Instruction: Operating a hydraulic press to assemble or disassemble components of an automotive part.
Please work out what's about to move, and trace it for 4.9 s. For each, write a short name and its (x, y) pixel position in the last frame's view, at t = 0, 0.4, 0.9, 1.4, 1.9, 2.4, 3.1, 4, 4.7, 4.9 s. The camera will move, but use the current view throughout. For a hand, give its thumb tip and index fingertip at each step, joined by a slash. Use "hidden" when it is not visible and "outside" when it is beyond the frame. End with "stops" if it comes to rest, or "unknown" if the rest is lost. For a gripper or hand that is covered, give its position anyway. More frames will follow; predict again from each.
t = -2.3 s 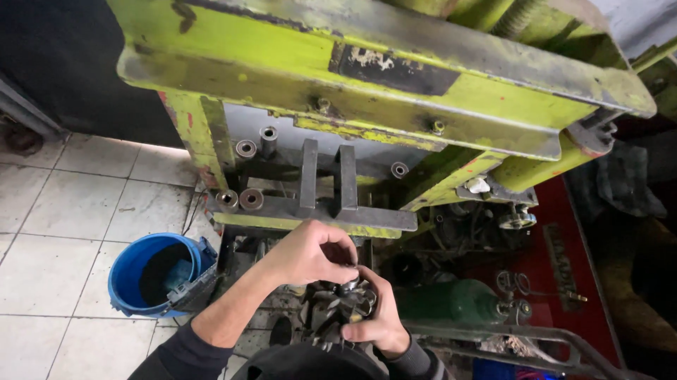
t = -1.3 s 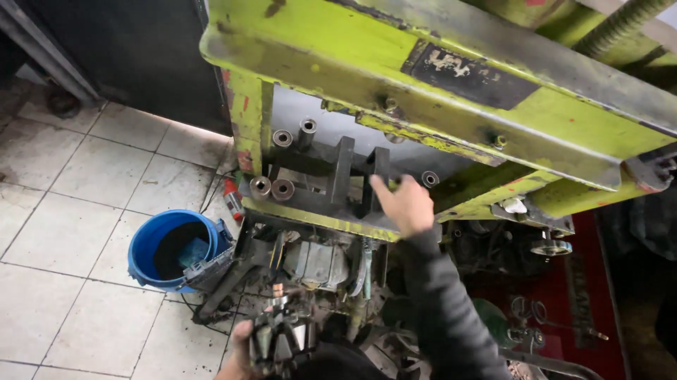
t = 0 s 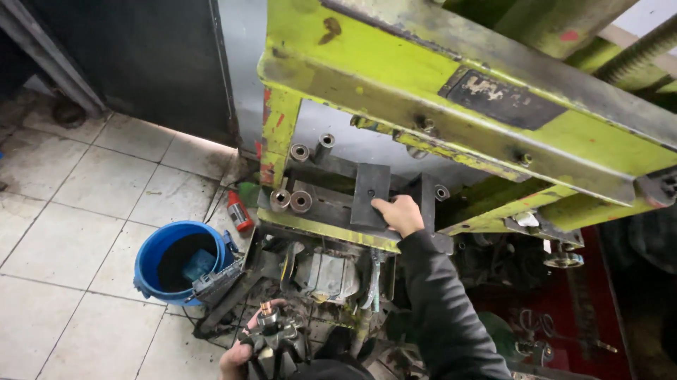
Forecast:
claw-pole alternator rotor: (276, 341) (299, 274) (365, 185) (384, 184) (388, 184) (387, 187) (388, 193) (380, 191) stops
steel press plate with hole: (370, 195) (374, 203) (370, 216) (371, 230) stops
large steel socket: (279, 201) (279, 201) (279, 201) (279, 201) (279, 201) (279, 197) (411, 179) (402, 175) stops
left hand: (245, 349)/(282, 302) (284, 282)/(296, 239) (379, 192)/(363, 163) (395, 199)/(381, 168) (395, 210)/(379, 163) (399, 206)/(386, 164) (400, 214)/(392, 170) (397, 211)/(383, 170) stops
right hand: (376, 201)/(385, 210) (368, 216)/(400, 209) (344, 234)/(387, 217) (371, 243)/(395, 216) (330, 219)/(333, 202) (270, 215)/(288, 197) (408, 196)/(422, 180) (389, 187)/(401, 170) stops

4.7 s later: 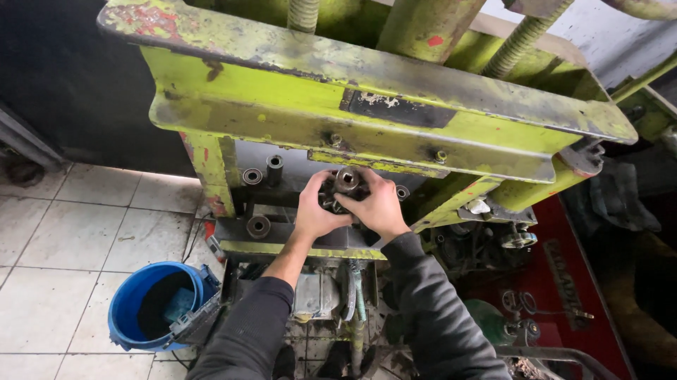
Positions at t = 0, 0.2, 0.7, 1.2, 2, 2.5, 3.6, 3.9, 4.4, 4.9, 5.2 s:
tubular pump lever: hidden hidden hidden hidden outside outside outside (645, 185) outside outside outside
right hand: (339, 197)/(353, 170) (339, 196)/(352, 170) (339, 195)/(350, 171) (345, 198)/(360, 171) (529, 222)/(521, 235) (529, 224)/(511, 227) outside (665, 162)/(667, 169) outside outside outside

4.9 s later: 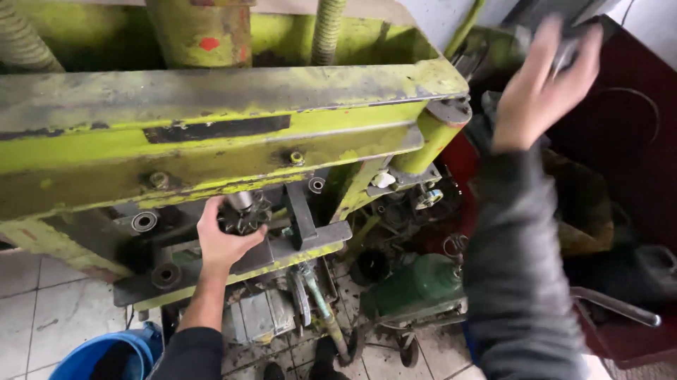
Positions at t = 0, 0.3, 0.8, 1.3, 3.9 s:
tubular pump lever: (561, 55) (573, 18) (512, 111) stops
left hand: (263, 224)/(234, 199) (259, 226)/(228, 200) (266, 231)/(234, 202) (264, 232)/(233, 199) (183, 241)/(161, 206)
right hand: (541, 48)/(545, 56) (553, 23)/(567, 19) (471, 111)/(474, 115) (261, 206)/(271, 196) (376, 266)/(382, 258)

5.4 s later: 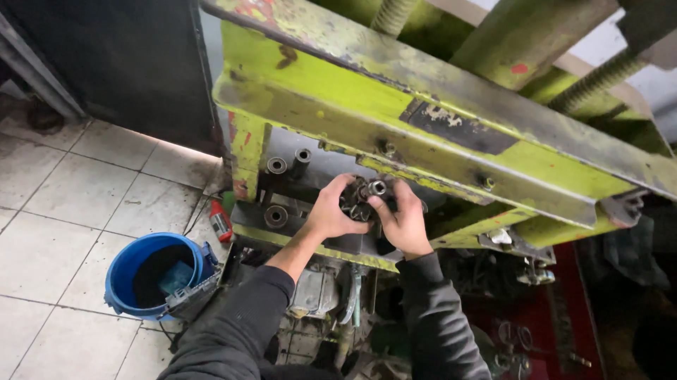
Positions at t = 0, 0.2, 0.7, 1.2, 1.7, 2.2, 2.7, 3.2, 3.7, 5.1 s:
large steel socket: hidden hidden (420, 242) (420, 242) (435, 240) (374, 181) (375, 183) (368, 183) (368, 186) (369, 178)
small steel socket: (376, 189) (404, 217) (345, 221) (294, 224) stops
right hand: (373, 199)/(380, 182) (386, 228)/(393, 215) (306, 245)/(307, 230) (375, 246)/(382, 237) (414, 238)/(434, 236) (365, 189)/(378, 172) (367, 191)/(379, 173) (360, 201)/(369, 168) (358, 202)/(371, 169) (356, 194)/(371, 175)

